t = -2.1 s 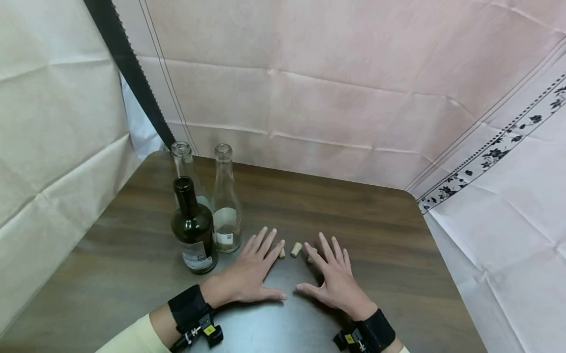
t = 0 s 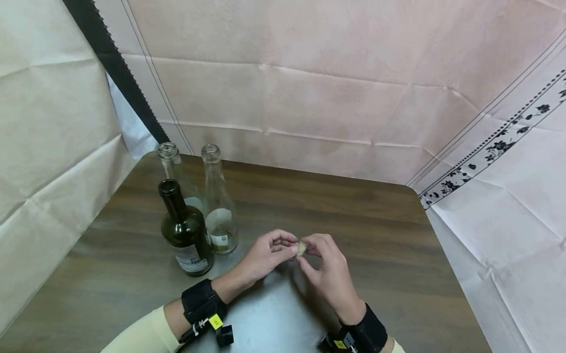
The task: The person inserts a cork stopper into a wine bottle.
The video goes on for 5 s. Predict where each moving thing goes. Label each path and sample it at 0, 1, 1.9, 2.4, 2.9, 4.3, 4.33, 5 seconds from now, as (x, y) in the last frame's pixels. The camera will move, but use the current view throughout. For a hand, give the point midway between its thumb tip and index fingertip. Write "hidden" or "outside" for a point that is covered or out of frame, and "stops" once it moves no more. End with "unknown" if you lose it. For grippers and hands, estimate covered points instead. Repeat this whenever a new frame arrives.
dark green wine bottle: (185, 232) (185, 232) (185, 232) (185, 232) (185, 232) (188, 232) (188, 232) (230, 254)
tan cork stopper: (301, 248) (296, 256) (290, 265) (279, 265) (276, 266) (288, 266) (288, 266) (309, 267)
left hand: (295, 244) (292, 258) (290, 268) (268, 269) (212, 275) (178, 201) (179, 201) (230, 223)
right hand: (299, 251) (303, 251) (293, 263) (283, 265) (280, 267) (292, 267) (292, 267) (311, 268)

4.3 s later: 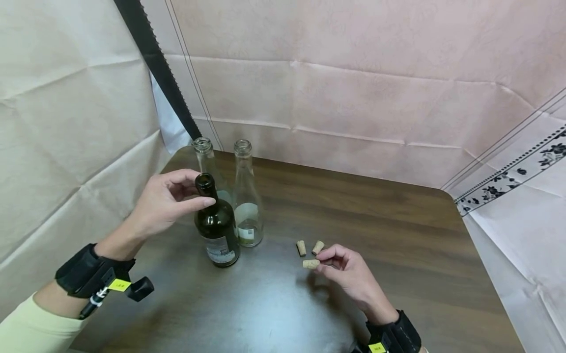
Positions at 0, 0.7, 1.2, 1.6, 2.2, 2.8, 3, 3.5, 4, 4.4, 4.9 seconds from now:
dark green wine bottle: (216, 224) (255, 247) (302, 265) (305, 269) (303, 269) (301, 269) stops
tan cork stopper: (310, 264) (331, 266) (346, 267) (347, 267) (344, 256) (346, 242) (344, 236) (332, 223) (317, 228) stops
left hand: (209, 194) (256, 217) (308, 236) (316, 245) (314, 248) (312, 250) stops
right hand: (315, 265) (334, 268) (350, 270) (352, 269) (349, 257) (349, 243) (347, 235) (334, 221) (320, 225) (320, 228) (317, 234)

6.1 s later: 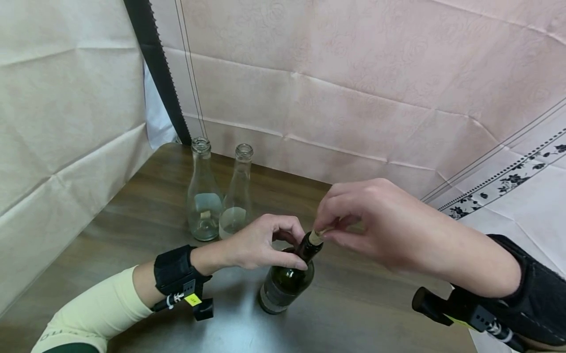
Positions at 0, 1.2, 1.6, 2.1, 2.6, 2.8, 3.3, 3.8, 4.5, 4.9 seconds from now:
dark green wine bottle: (288, 275) (289, 274) (288, 274) (289, 273) (295, 261) (302, 245) (312, 210) (307, 202) stops
tan cork stopper: (317, 238) (316, 237) (313, 237) (315, 236) (321, 214) (329, 190) (335, 155) (328, 152) (323, 156) (323, 156)
left hand: (302, 258) (302, 257) (301, 255) (303, 254) (312, 238) (321, 216) (330, 178) (323, 171) (316, 174) (315, 176)
right hand: (321, 236) (320, 239) (316, 241) (318, 240) (349, 228) (354, 236) (338, 262) (327, 269) (324, 272) (322, 269)

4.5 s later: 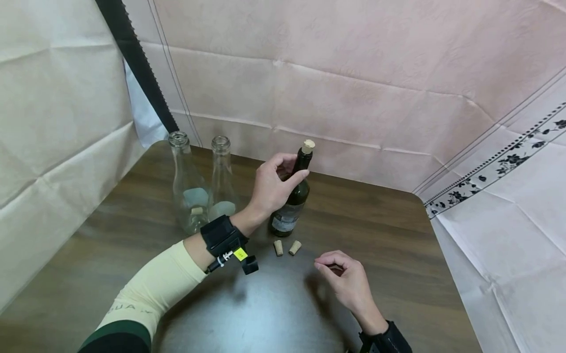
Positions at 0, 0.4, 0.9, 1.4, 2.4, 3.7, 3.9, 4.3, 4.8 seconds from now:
left hand: (302, 166) (300, 168) (293, 198) (280, 249) (272, 257) (281, 247) (289, 246) (294, 250) (291, 252)
right hand: (314, 264) (312, 261) (313, 245) (312, 253) (297, 247) (293, 248) (294, 249) (295, 253) (299, 252)

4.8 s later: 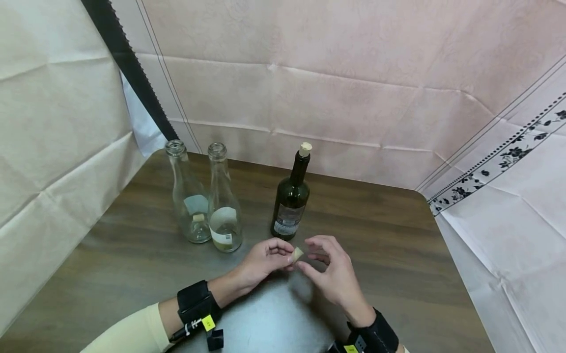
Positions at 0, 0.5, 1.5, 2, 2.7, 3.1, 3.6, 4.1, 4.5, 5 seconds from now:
clear glass bottle with white label: (223, 202) (223, 202) (223, 202) (223, 202) (223, 202) (226, 202) (227, 203) (236, 216) (255, 237) (271, 256)
tan cork stopper: (295, 255) (295, 265) (287, 263) (282, 266) (285, 271) (286, 273) (287, 274) (292, 273) (305, 274) (314, 275)
left hand: (292, 255) (293, 266) (279, 259) (232, 228) (216, 179) (221, 175) (223, 177) (237, 189) (257, 207) (277, 231)
right hand: (300, 254) (300, 260) (290, 264) (286, 267) (289, 272) (290, 273) (291, 274) (296, 273) (308, 274) (318, 274)

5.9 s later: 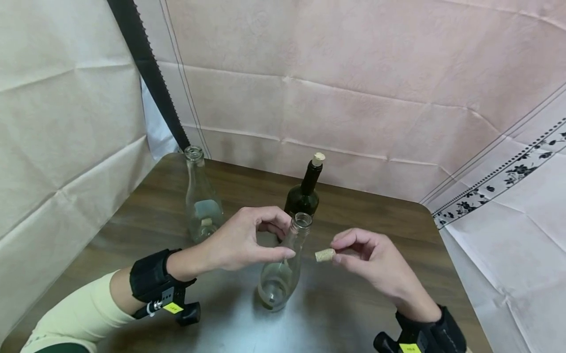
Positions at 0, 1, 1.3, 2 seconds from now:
tan cork stopper: (325, 255) (308, 215) (302, 219) (302, 221)
right hand: (332, 255) (313, 213) (303, 219) (301, 225)

